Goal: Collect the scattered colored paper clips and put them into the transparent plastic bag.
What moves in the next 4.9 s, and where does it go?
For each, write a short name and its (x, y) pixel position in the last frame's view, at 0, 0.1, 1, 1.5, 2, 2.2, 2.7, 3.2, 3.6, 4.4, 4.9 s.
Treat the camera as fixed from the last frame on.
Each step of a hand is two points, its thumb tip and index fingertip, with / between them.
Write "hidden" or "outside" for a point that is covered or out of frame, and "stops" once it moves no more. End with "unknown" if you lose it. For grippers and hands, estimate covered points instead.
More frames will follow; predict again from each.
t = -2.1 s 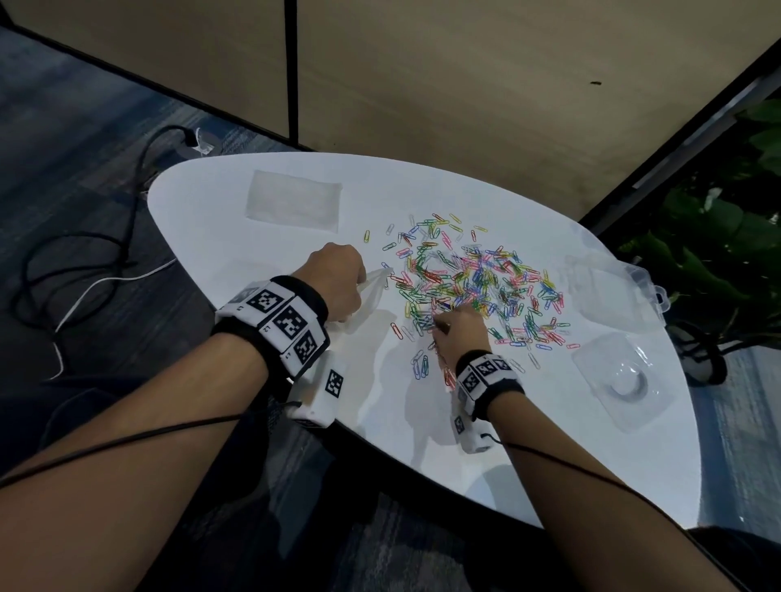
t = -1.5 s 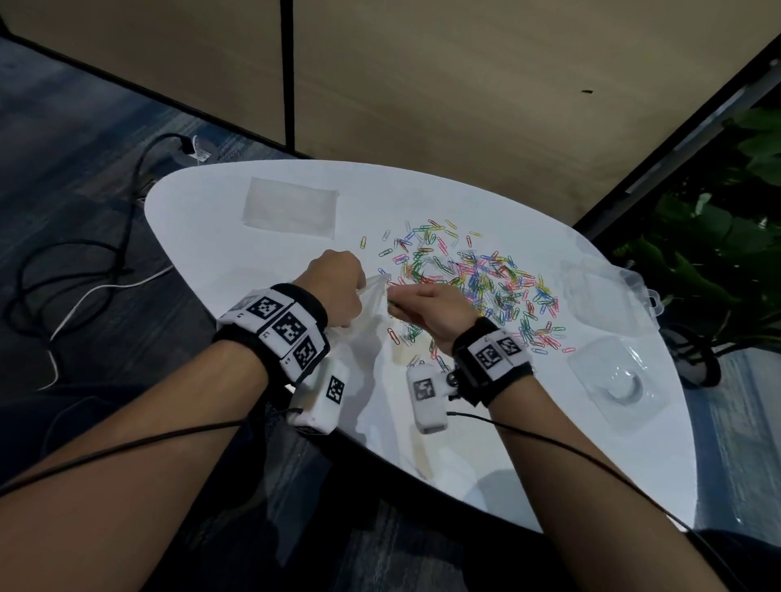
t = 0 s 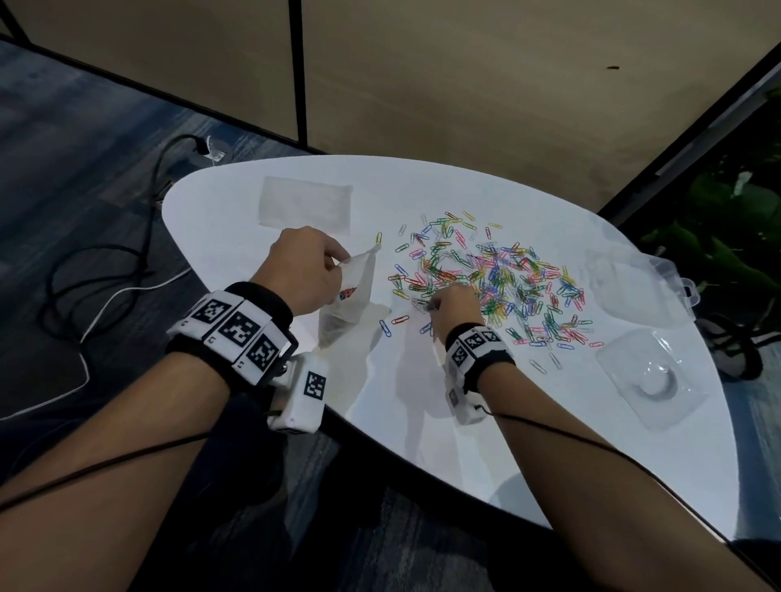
small transparent plastic bag: (350, 293) (352, 292) (359, 307) (344, 286) (353, 289) (357, 290) (374, 293) (362, 313) (354, 314) (342, 274) (362, 277)
small bunch of colored paper clips: hidden hidden hidden hidden (447, 310) (470, 302) (391, 273) hidden hidden hidden hidden
left hand: (329, 266)/(348, 261) (331, 272)/(350, 269) (350, 276)/(364, 278) (321, 262)/(337, 268) (332, 266)/(354, 272) (339, 269)/(361, 277) (355, 278)/(372, 285) (357, 277)/(368, 296) (345, 277)/(364, 285) (320, 253)/(338, 257) (343, 266)/(358, 264)
right hand: (441, 309)/(431, 309) (447, 302)/(441, 302) (373, 293)/(350, 282) (401, 347)/(379, 315) (458, 316)/(452, 322) (469, 305)/(467, 298) (400, 273)/(392, 270) (377, 283)/(371, 276) (376, 281)/(357, 283) (389, 279)/(391, 259) (420, 293)/(416, 299)

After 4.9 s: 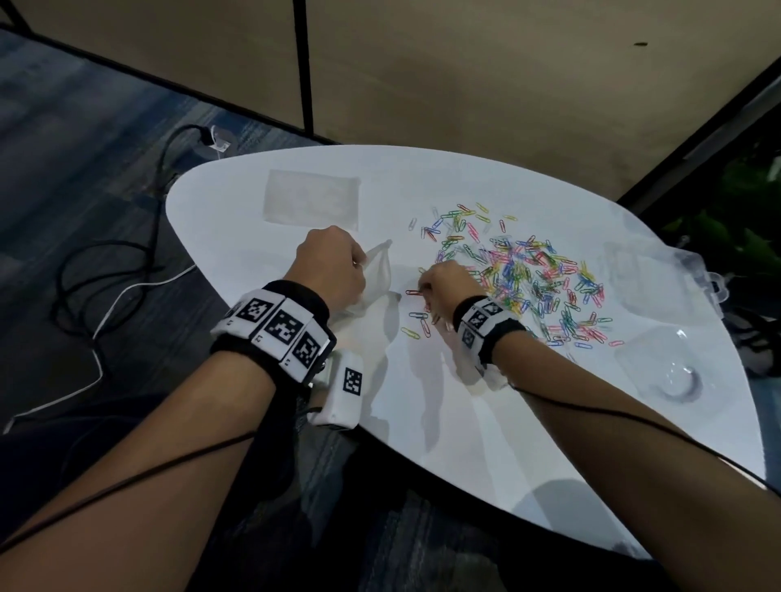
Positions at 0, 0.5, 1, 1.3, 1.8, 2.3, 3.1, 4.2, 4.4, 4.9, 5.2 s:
small transparent plastic bag: (372, 278) (379, 286) (367, 280) (364, 279) (377, 289) (404, 293) (390, 290) (392, 295) (394, 295) (386, 312) (388, 298)
left hand: (352, 267)/(367, 264) (357, 274)/(373, 276) (338, 269)/(362, 272) (338, 267)/(358, 266) (354, 282)/(371, 273) (380, 277)/(396, 275) (361, 272)/(383, 272) (364, 295)/(382, 300) (364, 300)/(378, 304) (369, 291)/(387, 291) (364, 286)/(378, 283)
right hand: (432, 291)/(428, 297) (395, 253)/(390, 250) (428, 267)/(424, 259) (405, 341)/(401, 304) (461, 319)/(451, 321) (432, 274)/(427, 269) (418, 313)/(406, 298) (485, 314)/(484, 324) (482, 289)/(482, 292) (400, 305)/(378, 300) (443, 312)/(440, 283)

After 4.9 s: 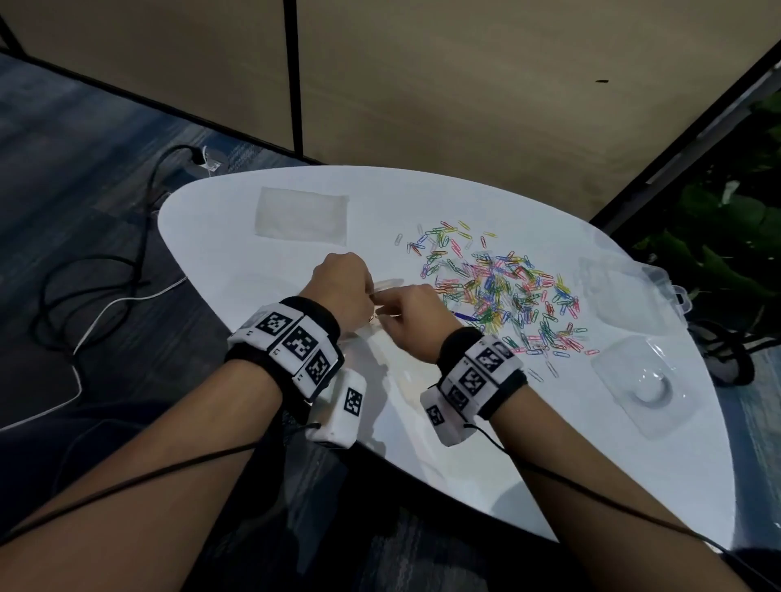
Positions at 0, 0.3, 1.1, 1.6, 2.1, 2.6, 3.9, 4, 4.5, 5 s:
small transparent plastic bag: (373, 320) (375, 306) (394, 308) (412, 315) (393, 327) (400, 305) (477, 336) (480, 338) (475, 337) (465, 322)
small bunch of colored paper clips: hidden hidden (472, 334) (447, 293) hidden hidden hidden hidden hidden hidden
left hand: (357, 299)/(374, 300) (353, 294)/(366, 292) (369, 301)/(379, 301) (388, 303)/(394, 309) (388, 300)/(400, 301) (379, 294)/(391, 289) (472, 310)/(482, 313) (477, 308)/(485, 309) (478, 305)/(490, 306) (456, 291)/(463, 286)
right hand: (386, 313)/(365, 309) (428, 321)/(425, 294) (482, 335)/(474, 335) (456, 299)/(447, 292) (416, 318)/(389, 318) (449, 396)/(443, 352) (505, 301)/(498, 300) (496, 313)/(490, 313) (493, 323)/(477, 319) (500, 366)/(522, 332)

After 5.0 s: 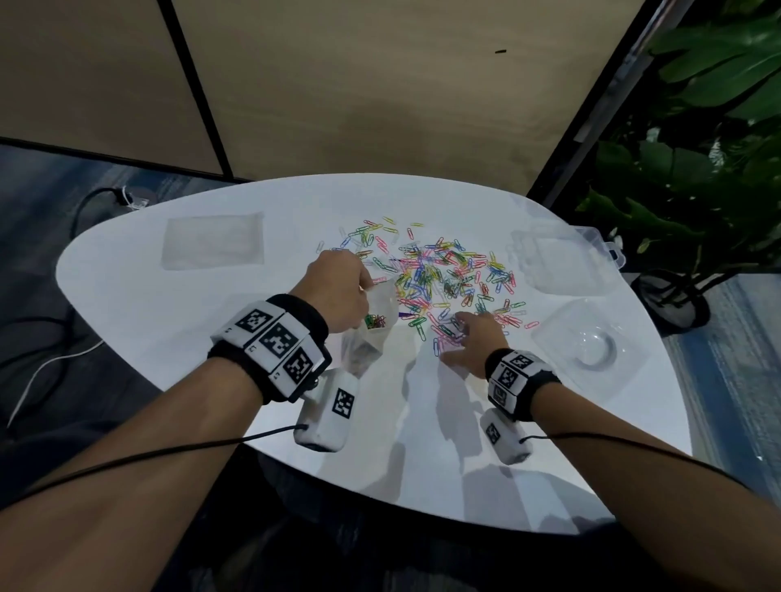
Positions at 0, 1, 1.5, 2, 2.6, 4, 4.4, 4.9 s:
small transparent plastic bag: (373, 322) (374, 323) (379, 340) (380, 325) (379, 324) (373, 327) stops
left hand: (355, 293)/(367, 286) (356, 296)/(375, 293) (377, 308)/(394, 311) (361, 297)/(378, 299) (360, 298)/(379, 305) (350, 301)/(369, 309) (350, 302)/(367, 299) (351, 300)/(367, 309)
right hand: (437, 357)/(458, 318) (431, 281)/(426, 284) (400, 325)/(384, 334) (495, 336)/(482, 302) (470, 310)/(469, 304) (444, 340)/(462, 314) (452, 310)/(444, 306) (441, 283)/(433, 285)

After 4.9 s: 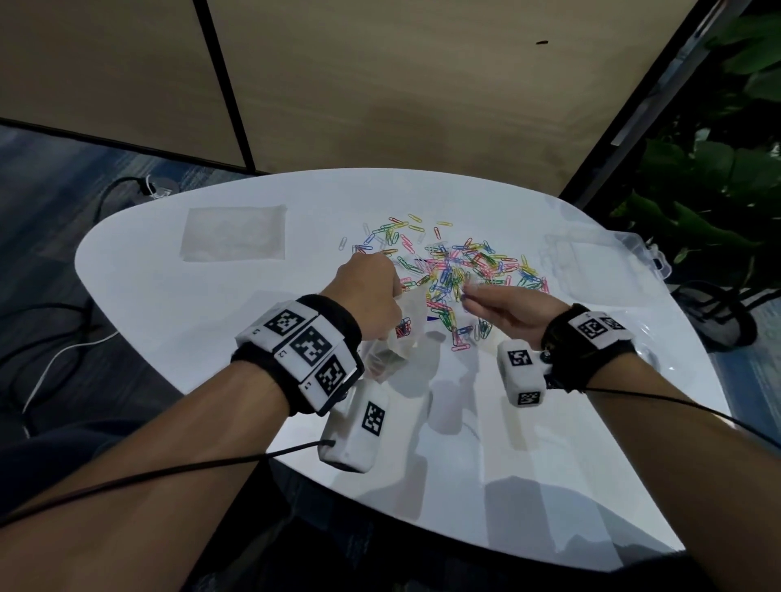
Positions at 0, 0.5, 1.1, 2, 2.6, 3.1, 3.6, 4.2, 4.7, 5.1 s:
small transparent plastic bag: (400, 332) (392, 344) (396, 326) (399, 327) (398, 349) (405, 324) (382, 326) (382, 328) (383, 345) (382, 351)
small bunch of colored paper clips: hidden hidden hidden hidden hidden hidden (461, 324) (461, 310) (402, 315) hidden
left hand: (378, 302)/(393, 312) (388, 301)/(403, 297) (375, 298)/(389, 296) (375, 299)/(393, 305) (402, 304)/(418, 303) (386, 295)/(404, 293) (357, 296)/(375, 287) (356, 302)/(377, 293) (378, 299)/(396, 300) (387, 303)/(403, 302)
right hand: (471, 287)/(462, 289) (405, 317)/(399, 313) (492, 313)/(500, 286) (485, 311)/(484, 307) (420, 320)/(416, 313) (503, 286)/(482, 276) (455, 334)/(475, 297) (465, 309)/(461, 306) (413, 315)/(408, 310) (403, 326)/(388, 317)

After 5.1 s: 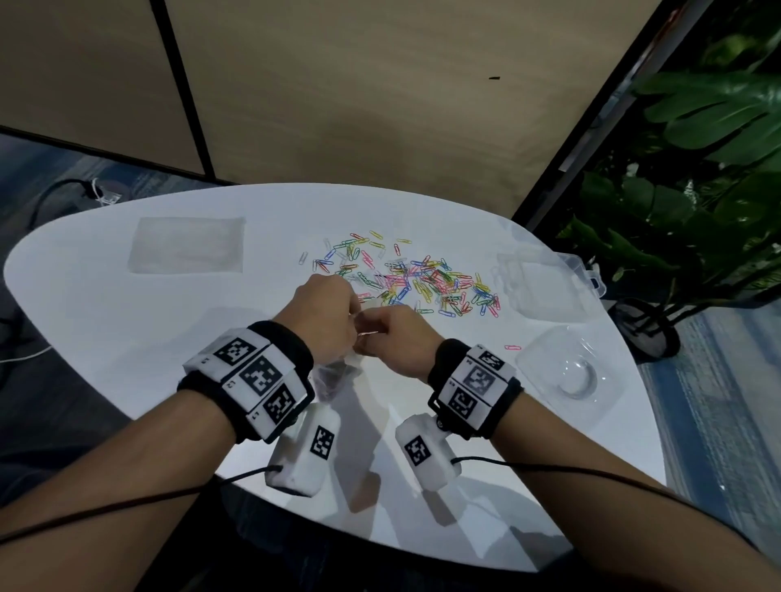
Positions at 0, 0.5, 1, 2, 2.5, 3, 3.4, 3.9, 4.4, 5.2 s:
small transparent plastic bag: (338, 367) (333, 344) (317, 342) (317, 358) (285, 332) (254, 338) (263, 336) (285, 349) (281, 334) (252, 336)
left hand: (343, 320)/(360, 319) (308, 312)/(330, 322) (289, 314)/(314, 315) (323, 312)/(330, 319) (254, 296)/(267, 300) (233, 305)/(250, 310) (245, 306)/(260, 312) (276, 303)/(285, 306) (260, 297)/(276, 302) (227, 303)/(247, 301)
right hand: (360, 342)/(346, 333) (477, 358)/(484, 348) (417, 352)/(386, 309) (338, 315)/(337, 320) (387, 354)/(412, 314) (364, 314)/(352, 304) (373, 304)/(372, 306) (298, 309)/(295, 310) (301, 308)/(287, 297) (332, 311)/(342, 279)

